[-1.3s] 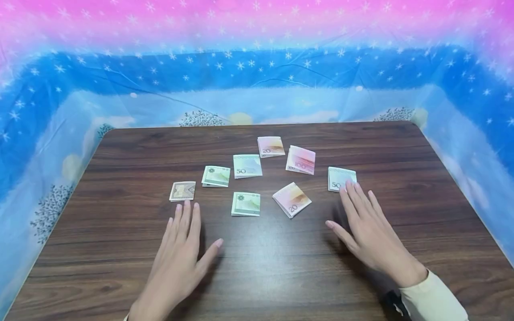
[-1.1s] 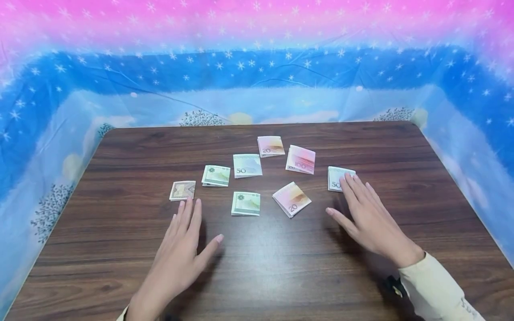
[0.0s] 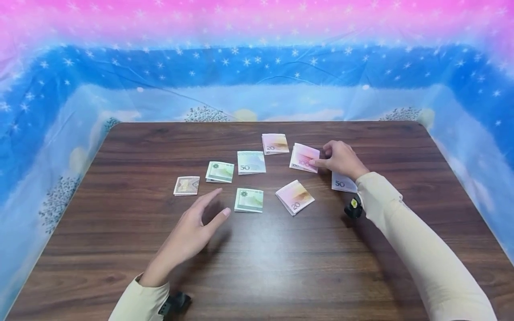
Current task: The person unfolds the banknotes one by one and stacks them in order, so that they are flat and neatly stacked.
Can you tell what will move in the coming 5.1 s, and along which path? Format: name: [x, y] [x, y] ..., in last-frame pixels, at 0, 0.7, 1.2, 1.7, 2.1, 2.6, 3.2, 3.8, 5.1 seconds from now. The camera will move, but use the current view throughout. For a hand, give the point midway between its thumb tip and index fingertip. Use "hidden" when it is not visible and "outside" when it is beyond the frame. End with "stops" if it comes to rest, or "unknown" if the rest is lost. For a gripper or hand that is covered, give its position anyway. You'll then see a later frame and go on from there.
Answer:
pink 100 banknote: [305, 158] [303, 159] [306, 157] [310, 156] [303, 175] [284, 207] [277, 217] [277, 218] [274, 221]
left hand: [223, 197] [227, 199] [231, 199] [237, 199] [243, 198] [256, 202] [261, 213] [266, 211] [268, 211]
right hand: [311, 156] [306, 158] [311, 149] [318, 149] [312, 165] [294, 194] [286, 206] [276, 214] [272, 219]

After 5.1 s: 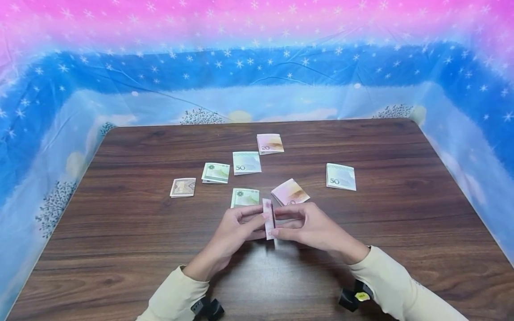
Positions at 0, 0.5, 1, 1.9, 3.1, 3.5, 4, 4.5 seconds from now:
pink 100 banknote: [269, 218] [276, 219] [276, 218] [272, 225] [272, 234] stops
left hand: [264, 209] [256, 211] [246, 213] [242, 220] [239, 231] [237, 226] [237, 217] [232, 211]
right hand: [267, 217] [281, 213] [291, 210] [296, 221] [296, 224] [297, 223] [312, 202] [339, 179]

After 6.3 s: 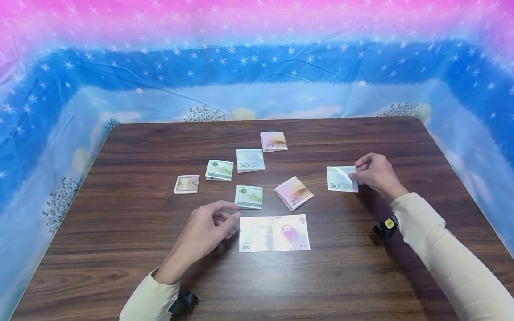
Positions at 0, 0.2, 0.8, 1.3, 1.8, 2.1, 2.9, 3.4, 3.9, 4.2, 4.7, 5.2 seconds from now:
green 50 banknote: [342, 179] [343, 179] [335, 174] [310, 188] [284, 209] [275, 215] [273, 212] [273, 212] [270, 208] [270, 209] [273, 214] [277, 213]
left hand: [236, 210] [236, 210] [238, 210] [247, 207] [256, 206] [255, 208] [259, 206] [264, 206] [267, 207] [267, 209] [262, 209] [252, 207]
right hand: [343, 172] [344, 171] [338, 167] [314, 179] [291, 199] [281, 204] [276, 209] [271, 212] [265, 213] [265, 214] [276, 213] [288, 208]

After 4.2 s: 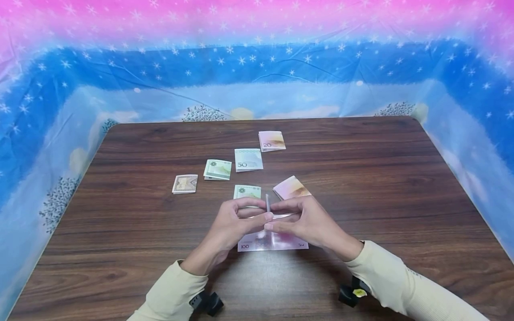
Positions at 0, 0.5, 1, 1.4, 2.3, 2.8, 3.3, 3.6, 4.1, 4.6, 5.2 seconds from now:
green 50 banknote: [268, 208] [271, 213] [275, 213] [274, 214] [274, 215] [274, 227] [273, 231] stops
left hand: [265, 209] [260, 208] [250, 207] [245, 207] [241, 216] [242, 226] [241, 233] [241, 233] [241, 226] [243, 221] [226, 177]
right hand: [264, 214] [274, 212] [286, 208] [290, 207] [296, 213] [296, 225] [295, 227] [295, 228] [296, 226] [296, 225] [281, 184]

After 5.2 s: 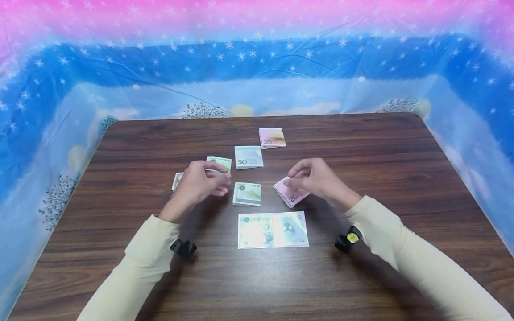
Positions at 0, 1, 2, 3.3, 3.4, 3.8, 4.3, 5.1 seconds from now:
green 50 banknote: [249, 157] [248, 157] [252, 157] [272, 189] [272, 193] [272, 201] stops
left hand: [226, 175] [234, 160] [237, 162] [241, 189] [243, 193] [251, 201] [256, 202] [266, 199]
right hand: [281, 181] [256, 157] [258, 157] [280, 190] [280, 194] [279, 203] [276, 207] [266, 210]

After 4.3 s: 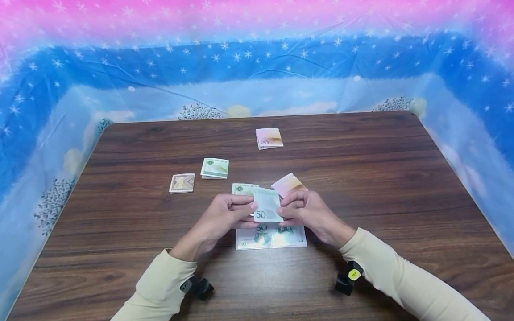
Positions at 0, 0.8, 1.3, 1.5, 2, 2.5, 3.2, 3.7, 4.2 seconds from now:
left hand: [254, 203] [263, 199] [264, 203] [264, 204] [255, 206] [247, 203] [246, 205] stops
right hand: [274, 207] [264, 210] [262, 212] [265, 212] [273, 205] [281, 203] [287, 205] stops

